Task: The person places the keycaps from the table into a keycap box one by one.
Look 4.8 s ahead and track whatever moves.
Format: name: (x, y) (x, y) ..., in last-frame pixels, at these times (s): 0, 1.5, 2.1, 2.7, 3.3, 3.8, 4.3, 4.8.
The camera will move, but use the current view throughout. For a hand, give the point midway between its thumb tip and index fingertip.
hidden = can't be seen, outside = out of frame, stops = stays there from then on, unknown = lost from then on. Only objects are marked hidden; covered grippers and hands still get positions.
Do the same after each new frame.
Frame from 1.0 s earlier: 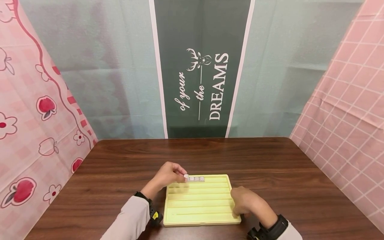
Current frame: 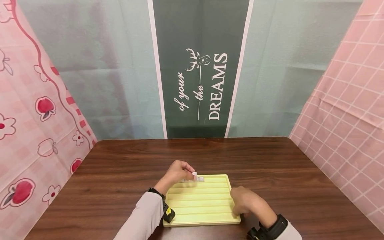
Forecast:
white keycap: (194, 174) (205, 174) (207, 176) stops
left hand: (198, 178) (210, 178) (210, 181) stops

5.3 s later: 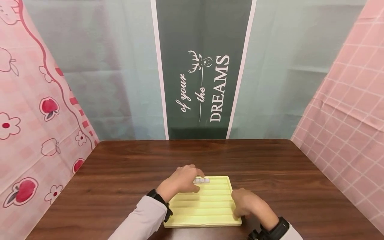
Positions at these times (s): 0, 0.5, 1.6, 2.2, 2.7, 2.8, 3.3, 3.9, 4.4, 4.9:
left hand: (204, 187) (193, 190) (172, 208) (164, 211) (156, 216) (155, 216) (147, 218) (147, 220) (147, 217) (151, 211)

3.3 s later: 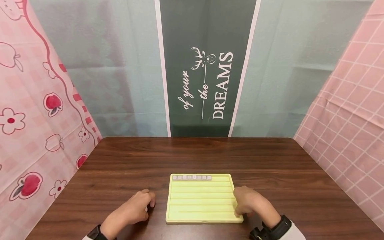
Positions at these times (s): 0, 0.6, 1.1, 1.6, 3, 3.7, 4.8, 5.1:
white keycap: hidden (148, 209) (149, 209) (150, 202) (156, 198) (159, 182) (170, 180) (172, 180)
left hand: (149, 214) (149, 216) (150, 214) (153, 208) (159, 203) (162, 187) (173, 184) (175, 184)

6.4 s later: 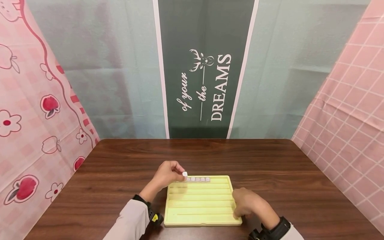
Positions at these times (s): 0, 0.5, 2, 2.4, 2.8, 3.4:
white keycap: (185, 174) (195, 173) (209, 175) (212, 176) (213, 178) hidden
left hand: (187, 178) (198, 176) (213, 179) (216, 181) (218, 183) unknown

